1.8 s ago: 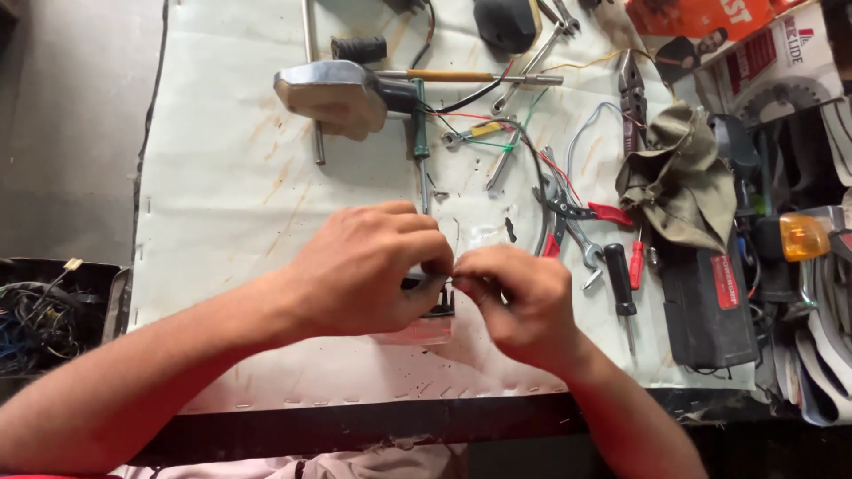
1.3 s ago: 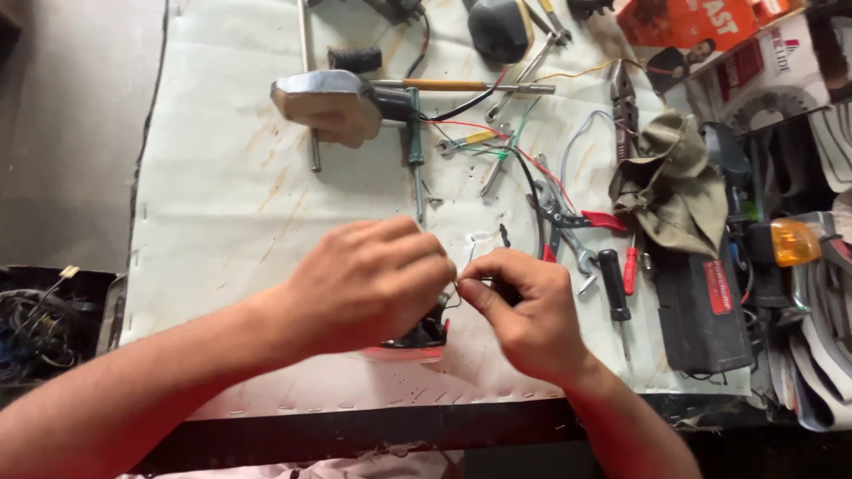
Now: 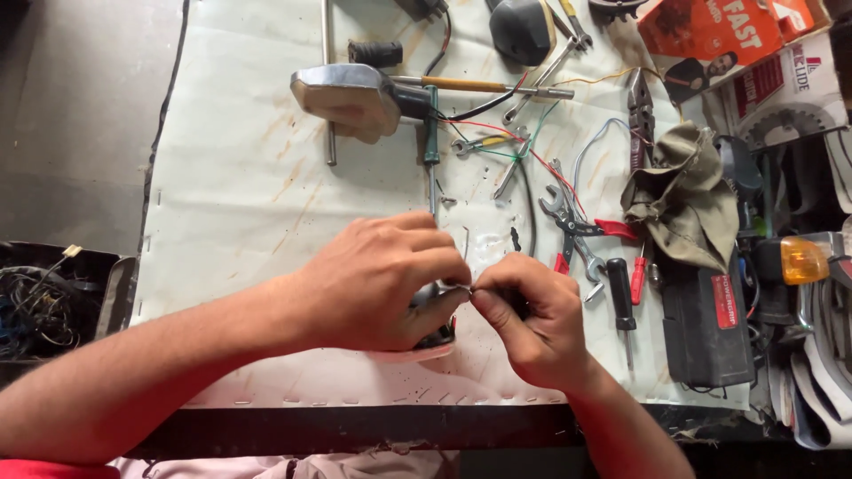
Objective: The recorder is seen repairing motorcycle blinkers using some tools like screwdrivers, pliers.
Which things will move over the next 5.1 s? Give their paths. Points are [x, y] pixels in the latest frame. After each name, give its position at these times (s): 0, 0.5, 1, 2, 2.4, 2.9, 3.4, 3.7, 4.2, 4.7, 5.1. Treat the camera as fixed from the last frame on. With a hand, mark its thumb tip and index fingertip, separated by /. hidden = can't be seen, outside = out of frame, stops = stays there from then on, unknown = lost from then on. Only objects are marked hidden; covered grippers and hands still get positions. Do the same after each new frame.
blinker lens and reflector assembly: [418, 346] [397, 347] [384, 330] [389, 348] [386, 356] [370, 352] stops
black blinker housing: [426, 295] [416, 290] [360, 313] [414, 303] [404, 312] hidden hidden hidden hidden hidden hidden
ribbed black rubber blinker stalk: [375, 53] [375, 53] [375, 53] [578, 238] [517, 264] [503, 247] [507, 257] [509, 268] [505, 266] [501, 275] [487, 283]
left hand: [452, 303]/[447, 286] [437, 299]/[426, 285] [435, 280]/[381, 239] [423, 354]/[409, 303] [424, 360]/[406, 306] [443, 297]/[466, 280] [452, 281]/[474, 258] [456, 284]/[474, 271] [462, 292]/[465, 275] [449, 294]/[450, 288] [437, 291]/[428, 290]
right hand: [476, 291]/[481, 293] [559, 236]/[558, 242] [456, 287]/[462, 249] [584, 247]/[590, 206] [547, 266]/[518, 230] [526, 242]/[506, 221] [498, 254]/[505, 237] [467, 270]/[485, 248] [484, 286]/[499, 253] [480, 297]/[491, 260] [467, 294]/[476, 267]

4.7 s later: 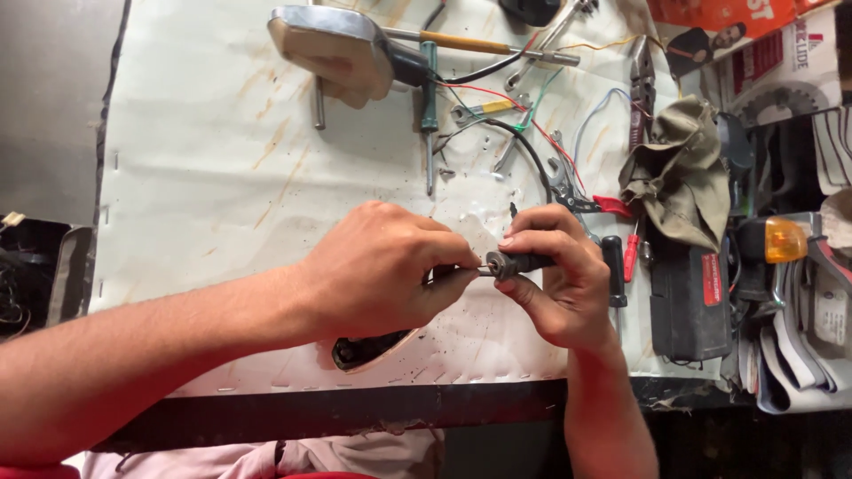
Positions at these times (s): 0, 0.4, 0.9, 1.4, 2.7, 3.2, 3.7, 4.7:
blinker lens and reflector assembly: [371, 349] [371, 349] [371, 349] [371, 349] [371, 349] [371, 349] [371, 349] [330, 323]
black blinker housing: hidden hidden hidden hidden [408, 290] [388, 293] [389, 285] [368, 274]
ribbed black rubber blinker stalk: [518, 262] [498, 269] [497, 262] [479, 267] [466, 293] [449, 269] [435, 277] [421, 283]
left hand: [462, 281]/[463, 274] [448, 277]/[438, 275] [419, 274]/[410, 250] [421, 281]/[425, 276] [410, 293]/[457, 247] [394, 341]/[416, 249] [397, 351]/[414, 259] [364, 298]/[378, 277]
right hand: [491, 283]/[506, 245] [474, 277]/[489, 251] [471, 278]/[486, 244] [463, 284]/[474, 247] [439, 337]/[462, 289] [449, 300]/[465, 266] [442, 305]/[459, 278] [431, 305]/[450, 276]

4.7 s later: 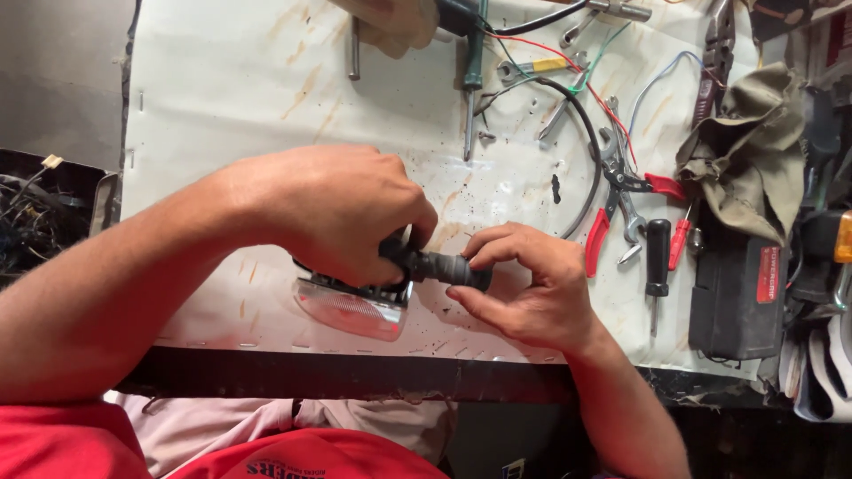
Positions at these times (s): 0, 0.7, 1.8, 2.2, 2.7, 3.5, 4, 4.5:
blinker lens and reflector assembly: [351, 301] [377, 281] stops
black blinker housing: [394, 253] [429, 235] [447, 271] [449, 274] [442, 268] [454, 277] [462, 274] [472, 270]
ribbed black rubber blinker stalk: [450, 269] [486, 250] [501, 271] stops
left hand: [388, 278]/[404, 258] [435, 265]/[440, 235] [446, 294]/[427, 251] [442, 294]/[424, 253] [442, 290]/[434, 246] [446, 291]/[450, 235] [453, 285]/[443, 237] [448, 272]/[453, 223]
right hand: [457, 291]/[480, 263] [485, 277]/[508, 242] [478, 286]/[516, 263] [473, 285]/[507, 265] [484, 284]/[507, 251] [493, 290]/[482, 270] [481, 283]/[485, 256] [479, 287]/[488, 259]

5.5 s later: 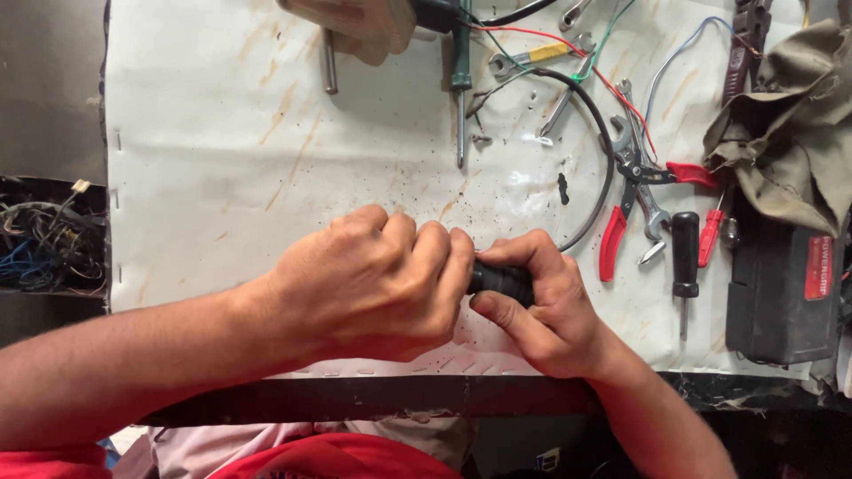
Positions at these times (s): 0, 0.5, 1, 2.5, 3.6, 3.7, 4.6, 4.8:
black blinker housing: hidden hidden [450, 220] [482, 269] [479, 268] [478, 267] [465, 247] [476, 260]
ribbed black rubber blinker stalk: [501, 282] [503, 274] [531, 250] [529, 280] [515, 270] [515, 268] [544, 261] [559, 277]
left hand: [433, 269]/[429, 230] [443, 285]/[430, 241] [503, 235]/[483, 226] [509, 285]/[481, 269] [499, 280]/[476, 249] [499, 279]/[472, 253] [485, 260]/[467, 257] [482, 298]/[496, 240]
right hand: [478, 300]/[490, 262] [477, 287]/[493, 254] [544, 219]/[525, 231] [553, 268]/[537, 261] [543, 259]/[525, 247] [543, 257]/[523, 245] [559, 214]/[507, 215] [572, 218]/[530, 225]

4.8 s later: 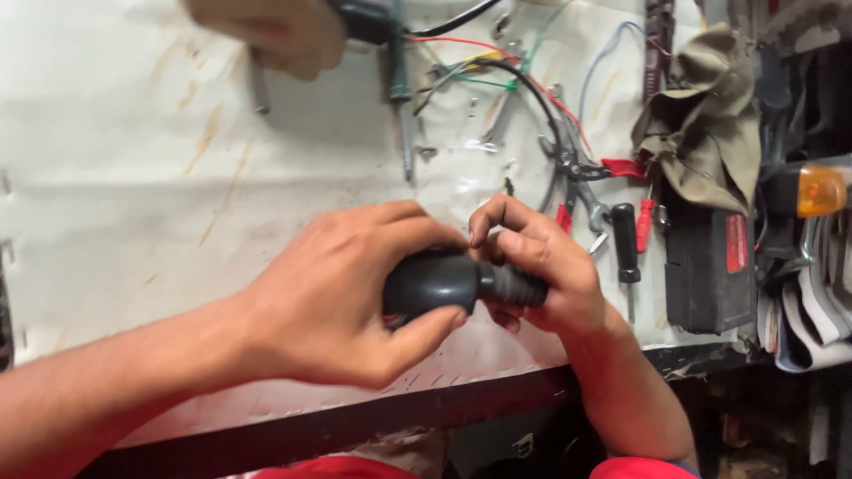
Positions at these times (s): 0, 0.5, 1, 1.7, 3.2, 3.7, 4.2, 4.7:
blinker lens and reflector assembly: [392, 356] [392, 356] [392, 356] [392, 356] [392, 356] [392, 356] [392, 356] [424, 308]
black blinker housing: [433, 282] [452, 303] [454, 305] [463, 310] [428, 274] [416, 271] [424, 251] [539, 274]
ribbed black rubber blinker stalk: [513, 285] [535, 305] [531, 301] [509, 303] [499, 277] [480, 275] [465, 298] [488, 328]
left hand: [443, 319]/[450, 259] [467, 334]/[472, 262] [475, 335]/[447, 277] [470, 338]/[428, 301] [451, 308]/[404, 260] [452, 238]/[406, 260] [467, 299]/[410, 215] [416, 357]/[422, 251]
right hand: [519, 228]/[480, 236] [606, 279]/[520, 246] [549, 262]/[470, 256] [499, 273]/[461, 266] [523, 234]/[452, 217] [470, 263]/[443, 233] [499, 307]/[449, 230] [549, 299]/[543, 204]

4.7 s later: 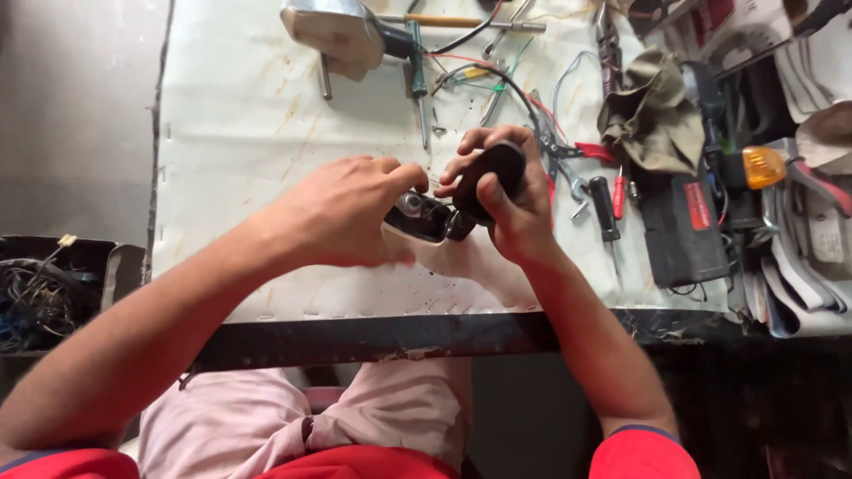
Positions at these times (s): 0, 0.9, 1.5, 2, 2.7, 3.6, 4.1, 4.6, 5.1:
blinker lens and reflector assembly: [415, 217] [406, 240] [406, 240] [406, 240] [406, 240] [406, 240] [429, 178] [356, 175] [345, 168]
black blinker housing: [489, 180] [511, 216] [492, 253] [496, 229] [480, 203] [520, 213] [510, 215] [475, 234] [464, 220]
ribbed black rubber blinker stalk: [459, 225] hidden hidden hidden hidden hidden [464, 215] [429, 228] [422, 219]
left hand: [412, 263]/[414, 186] [548, 234]/[534, 234] [509, 243]/[505, 230] [513, 231]/[500, 224] [502, 199]/[509, 196] [470, 219]/[446, 212] [425, 219]/[431, 174] [381, 216]/[379, 182] [365, 229]/[345, 197]
right hand: [491, 183]/[489, 140] [504, 232]/[490, 210] [501, 231]/[489, 229] [510, 231]/[499, 230] [473, 222]/[462, 214] [571, 158]/[542, 200] [561, 166]/[536, 205] [521, 191]/[501, 219] [507, 174]/[489, 212]

